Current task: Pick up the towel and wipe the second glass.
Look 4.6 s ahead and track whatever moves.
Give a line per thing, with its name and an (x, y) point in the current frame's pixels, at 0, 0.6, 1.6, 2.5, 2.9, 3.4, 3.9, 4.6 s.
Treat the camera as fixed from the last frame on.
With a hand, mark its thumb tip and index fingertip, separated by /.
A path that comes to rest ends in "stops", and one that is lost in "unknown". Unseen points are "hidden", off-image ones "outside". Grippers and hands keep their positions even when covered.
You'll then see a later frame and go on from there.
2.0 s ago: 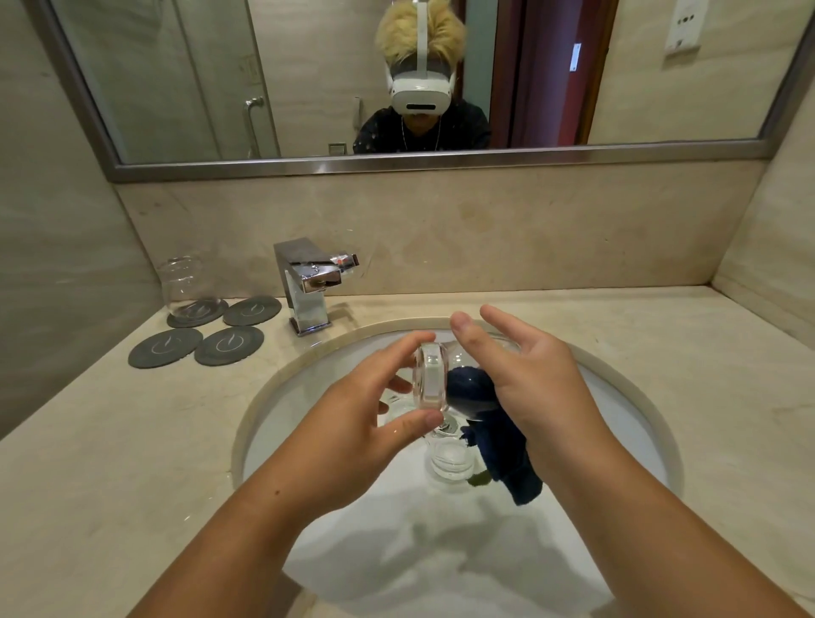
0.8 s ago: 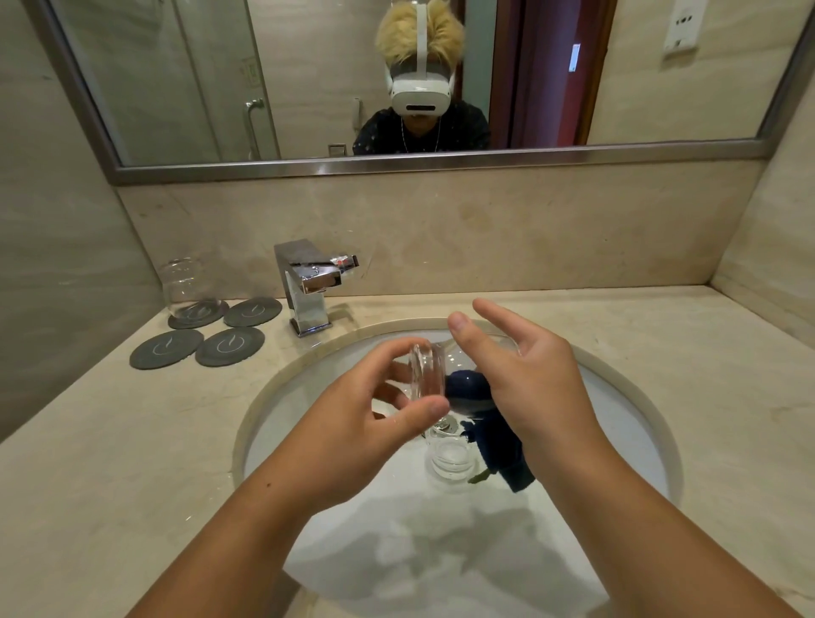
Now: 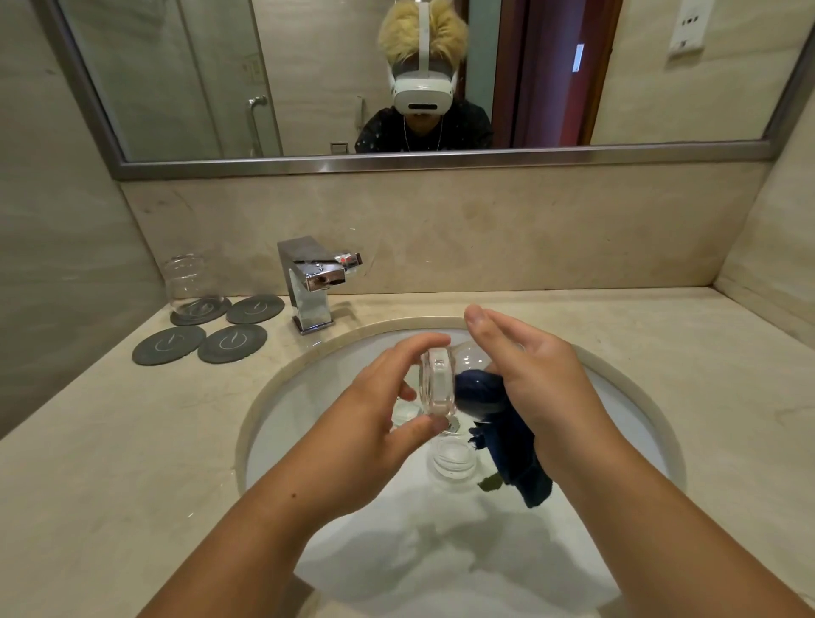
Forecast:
dark blue towel: (508, 440) (505, 435) (506, 422) (444, 479) (418, 486) (426, 467) (432, 457) (440, 466)
clear drinking glass: (463, 378) (465, 377) (463, 372) (306, 311) (196, 298) (242, 277) (246, 286) (254, 283)
left hand: (453, 415)/(454, 338) (454, 412)/(449, 343) (447, 397)/(433, 340) (289, 298)/(254, 289) (202, 275)/(157, 260) (254, 262)/(227, 244) stops
right hand: (461, 303)/(471, 302) (464, 303)/(474, 297) (514, 283)/(481, 310) (410, 341)/(377, 372) (372, 367)/(355, 399) (391, 358)/(374, 392) (404, 354)/(387, 374) (407, 359)/(393, 387)

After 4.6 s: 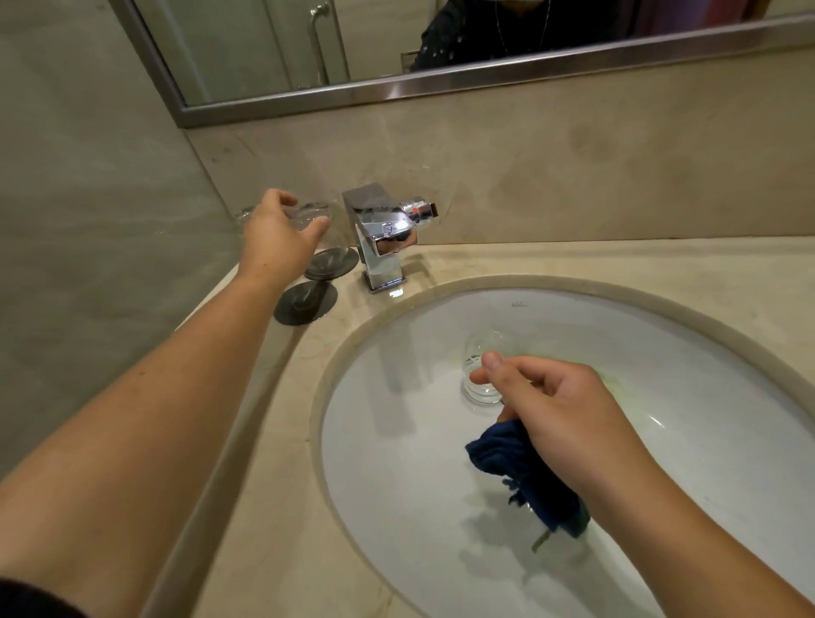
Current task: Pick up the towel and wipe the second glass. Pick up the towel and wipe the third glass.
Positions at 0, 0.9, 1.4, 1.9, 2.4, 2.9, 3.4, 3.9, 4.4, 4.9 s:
dark blue towel: (527, 477) (654, 433) (628, 404) (579, 391) (522, 421) (558, 434) (604, 408) (600, 398) (559, 447) (581, 463)
clear drinking glass: (563, 482) (563, 482) (592, 439) (571, 504) (468, 509) (503, 520) (479, 555) (496, 617) outside (510, 594)
left hand: (325, 214)/(293, 200) (569, 436)/(550, 357) (582, 426)/(539, 344) (550, 367)/(482, 307) (489, 319)/(491, 324) (546, 404)/(479, 325) (482, 450)/(459, 365) (510, 441)/(481, 374) (535, 430)/(552, 369) (516, 399)/(469, 303)
right hand: (491, 344)/(472, 376) (641, 305)/(620, 322) (661, 295)/(633, 318) (630, 285)/(573, 305) (521, 318)/(501, 275) (567, 321)/(534, 353) (616, 309)/(592, 324) (611, 307)/(599, 310) (501, 372)/(480, 357) (522, 337)/(481, 365)

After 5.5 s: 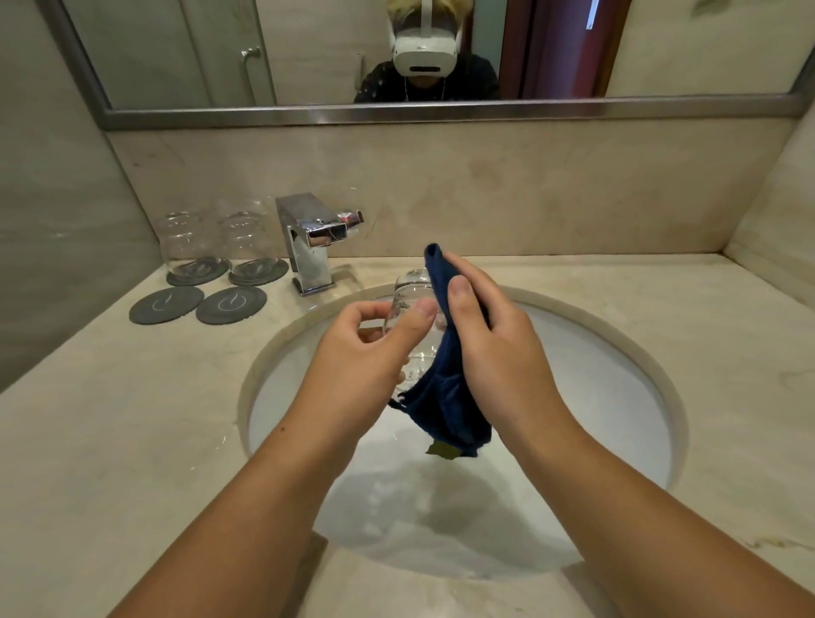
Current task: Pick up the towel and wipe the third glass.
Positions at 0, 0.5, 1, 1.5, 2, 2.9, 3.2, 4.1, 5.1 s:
dark blue towel: (448, 376) (472, 381) (457, 367) (462, 378) (459, 363) (462, 367) (471, 373) (465, 373) (465, 359)
clear drinking glass: (418, 325) (442, 304) (430, 313) (435, 310) (430, 321) (431, 307) (438, 303) (438, 297) (437, 296)
left hand: (439, 297)/(406, 304) (429, 290)/(424, 292) (432, 297)/(425, 285) (437, 299)/(463, 294) (458, 308)/(421, 296) (434, 292)/(446, 279) (445, 296)/(441, 284) (423, 282)/(422, 290) (405, 286)/(425, 283)
right hand: (454, 275)/(437, 249) (482, 268)/(433, 283) (470, 273)/(457, 247) (477, 274)/(439, 274) (473, 272)/(452, 252) (469, 269)/(451, 250) (479, 268)/(442, 272) (486, 268)/(448, 271) (491, 259)/(466, 236)

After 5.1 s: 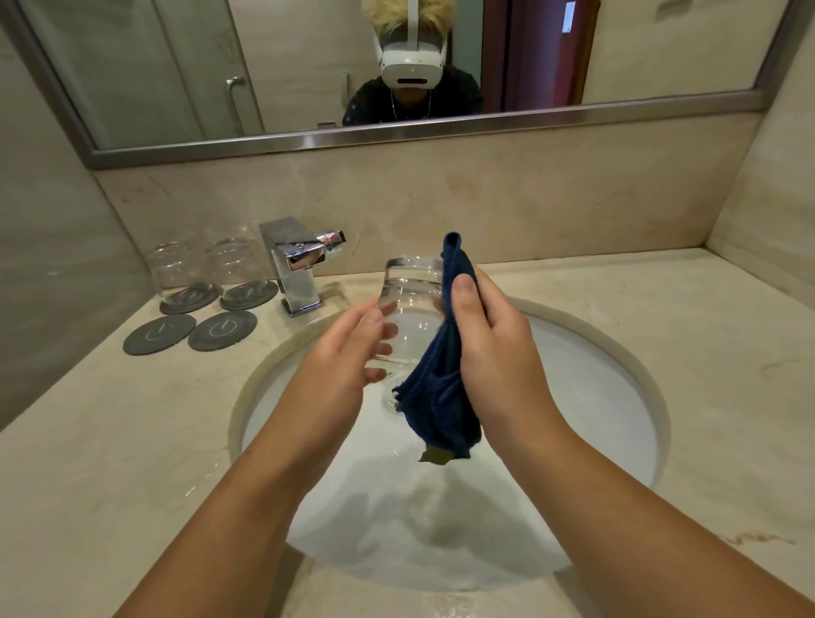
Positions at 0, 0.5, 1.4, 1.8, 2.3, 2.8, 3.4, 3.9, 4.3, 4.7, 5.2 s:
dark blue towel: (443, 372) (445, 378) (456, 375) (438, 379) (451, 376) (455, 381) (444, 380) (450, 380) (461, 382) (454, 370) (461, 379)
clear drinking glass: (413, 312) (409, 309) (415, 315) (403, 326) (417, 315) (415, 312) (404, 330) (415, 329) (419, 317) stops
left hand: (379, 306)/(401, 300) (403, 301)/(417, 311) (402, 315)/(405, 308) (411, 313)/(426, 316) (399, 305)/(414, 309) (413, 324)/(424, 307) (436, 328)/(438, 333) (403, 312)/(418, 315) (420, 333)/(429, 313) (403, 319)/(419, 309) (409, 323)/(425, 317)
right hand: (461, 273)/(437, 252) (467, 272)/(429, 269) (464, 275)/(449, 224) (440, 290)/(423, 241) (460, 274)/(445, 231) (468, 268)/(445, 229) (449, 285)/(426, 242) (454, 281)/(436, 243) (468, 273)/(442, 242) (470, 273)/(452, 237) (473, 271)/(448, 239)

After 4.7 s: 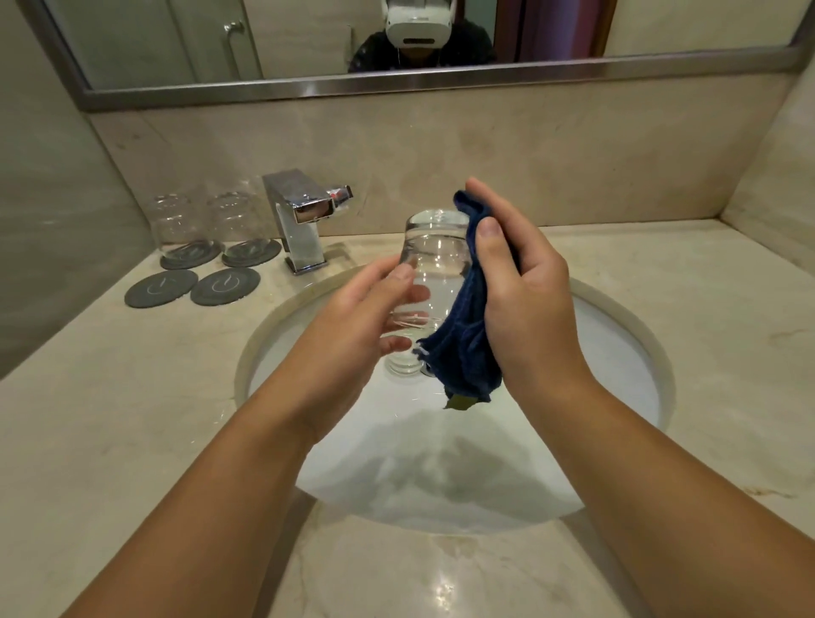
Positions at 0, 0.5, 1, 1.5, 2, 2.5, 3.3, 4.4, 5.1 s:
dark blue towel: (463, 325) (470, 334) (454, 330) (467, 332) (468, 336) (462, 333) (461, 337) (471, 344) (474, 329)
clear drinking glass: (432, 273) (432, 269) (420, 274) (436, 262) (427, 272) (421, 284) (424, 288) (431, 279) (436, 282)
left hand: (416, 270)/(430, 263) (423, 272)/(436, 272) (424, 262)/(442, 277) (409, 254)/(426, 258) (424, 277)/(435, 276) (386, 285)/(420, 281) (433, 279)/(434, 265) (414, 254)/(452, 281) (432, 269)/(447, 272)
right hand: (486, 225)/(469, 187) (488, 223)/(463, 189) (469, 230)/(449, 189) (499, 223)/(472, 192) (486, 223)/(458, 189) (473, 230)/(450, 190) (478, 230)/(461, 190) (485, 227)/(456, 201) (494, 219)/(471, 184)

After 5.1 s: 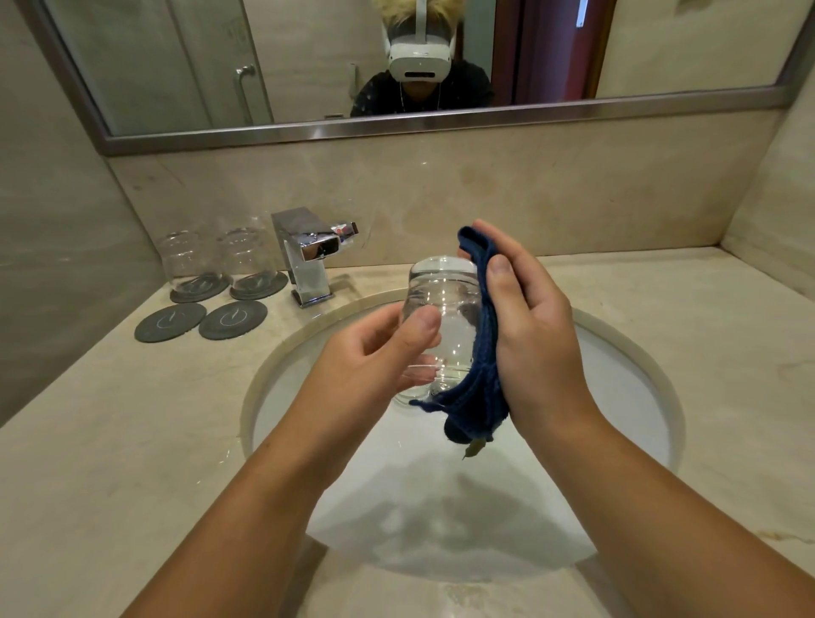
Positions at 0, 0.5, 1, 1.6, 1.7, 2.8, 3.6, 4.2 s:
dark blue towel: (479, 367) (498, 355) (470, 342) (429, 332) (432, 341) (454, 397) (469, 393) (473, 406)
clear drinking glass: (441, 321) (439, 314) (386, 298) (369, 299) (374, 301) (415, 314) (421, 306) (425, 329)
left hand: (437, 311)/(452, 311) (425, 298)/(435, 289) (406, 280)/(366, 268) (387, 271)/(353, 275) (389, 277)/(357, 272) (372, 282)/(397, 285) (375, 280)/(397, 261) (385, 299)/(407, 313)
right hand: (496, 259)/(473, 225) (506, 269)/(481, 292) (468, 274)/(494, 266) (426, 301)/(451, 251) (426, 306)/(445, 242) (398, 370)/(432, 207) (425, 323)/(439, 235) (414, 371)/(426, 239)

